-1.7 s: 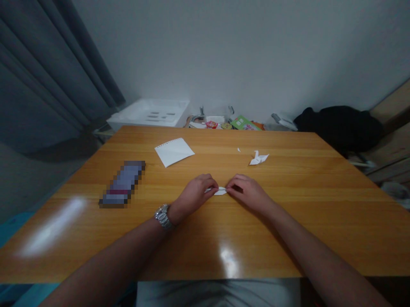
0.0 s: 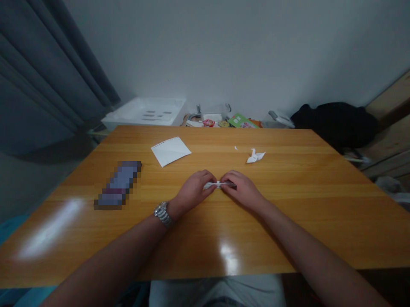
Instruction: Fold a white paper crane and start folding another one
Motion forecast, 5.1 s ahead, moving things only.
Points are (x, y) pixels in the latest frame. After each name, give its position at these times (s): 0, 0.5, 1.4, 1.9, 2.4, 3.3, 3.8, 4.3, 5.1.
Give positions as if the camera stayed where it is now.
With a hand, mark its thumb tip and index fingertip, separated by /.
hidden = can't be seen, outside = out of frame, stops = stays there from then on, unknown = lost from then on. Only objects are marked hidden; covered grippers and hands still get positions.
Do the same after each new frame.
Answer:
left hand: (217, 186)/(216, 186) (216, 186)/(216, 186) (217, 198)/(217, 187) (218, 198)/(218, 182) (219, 199)/(215, 181) (216, 196)/(213, 179) (212, 189)/(213, 177) (212, 186)/(214, 174) (212, 184)/(214, 173)
right hand: (222, 186)/(223, 186) (222, 186)/(221, 186) (223, 193)/(217, 185) (220, 196)/(217, 181) (218, 197)/(216, 179) (229, 192)/(225, 178) (223, 194)/(216, 185) (222, 198)/(215, 187) (218, 206)/(212, 186)

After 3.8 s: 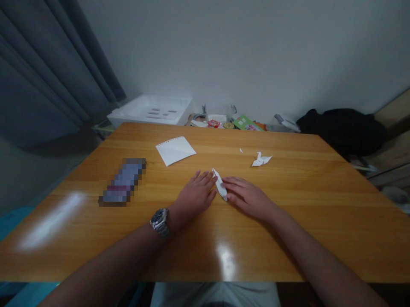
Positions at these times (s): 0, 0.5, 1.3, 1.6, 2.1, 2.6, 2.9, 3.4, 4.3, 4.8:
left hand: (216, 190)/(218, 178) (216, 187)/(218, 176) (217, 186)/(219, 174) (216, 185)/(219, 174) (218, 192)/(219, 177) (220, 197)/(221, 180) (221, 199)/(223, 183) (217, 193)/(222, 185) (222, 191)/(223, 188) (222, 189)/(221, 187)
right hand: (228, 196)/(221, 187) (226, 200)/(219, 188) (222, 208)/(216, 187) (223, 207)/(216, 187) (225, 203)/(216, 187) (228, 193)/(220, 189) (227, 193)/(220, 191) (227, 193)/(221, 190) (226, 191)/(222, 189) (226, 190)/(223, 189)

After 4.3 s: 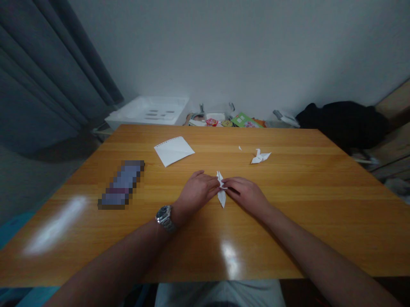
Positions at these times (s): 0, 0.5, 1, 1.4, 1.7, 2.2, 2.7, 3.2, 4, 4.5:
partly folded white origami paper: (222, 189) (222, 189) (222, 189) (222, 190) (222, 190) (221, 188) (217, 187) (216, 183) stops
left hand: (222, 190)/(222, 187) (222, 187)/(221, 186) (222, 188)/(221, 186) (221, 188)/(220, 187) (219, 186)/(217, 188) (219, 185)/(219, 178) (216, 181)/(217, 179) (217, 187)/(219, 179) (218, 194)/(221, 184) (218, 196)/(221, 186)
right hand: (226, 189)/(221, 188) (226, 188)/(223, 187) (225, 187)/(224, 188) (225, 187)/(224, 188) (226, 186)/(226, 187) (225, 183)/(226, 183) (224, 188)/(219, 185) (224, 192)/(218, 184) (228, 191)/(221, 178) (226, 194)/(221, 179)

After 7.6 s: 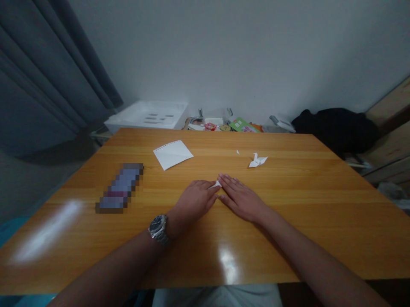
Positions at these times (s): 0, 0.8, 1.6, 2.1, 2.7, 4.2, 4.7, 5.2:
partly folded white origami paper: (217, 184) (215, 186) (216, 185) (217, 188) (219, 191) (222, 200) stops

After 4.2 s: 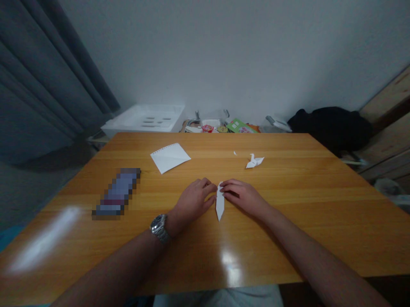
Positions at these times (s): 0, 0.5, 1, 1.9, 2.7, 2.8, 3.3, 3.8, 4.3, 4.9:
partly folded white origami paper: (220, 202) (220, 201) (219, 200) (219, 198) (219, 189) stops

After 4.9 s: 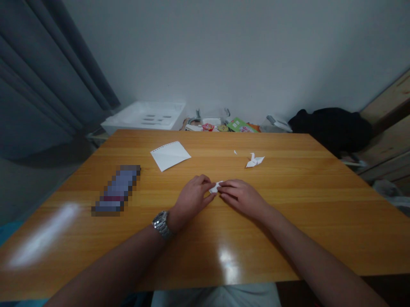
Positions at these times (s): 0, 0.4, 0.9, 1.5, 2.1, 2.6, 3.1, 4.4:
left hand: (216, 193)/(216, 187) (215, 193)/(215, 188) (217, 201)/(218, 191) (215, 202)/(219, 190) (217, 203)/(218, 187) (216, 197)/(217, 190) (215, 192)/(214, 191) (216, 192)/(216, 191)
right hand: (222, 196)/(216, 192) (223, 195)/(218, 189) (225, 195)/(220, 188) (217, 202)/(216, 183) (217, 205)/(215, 184) (224, 200)/(222, 181) (224, 198)/(220, 185) (223, 193)/(221, 192)

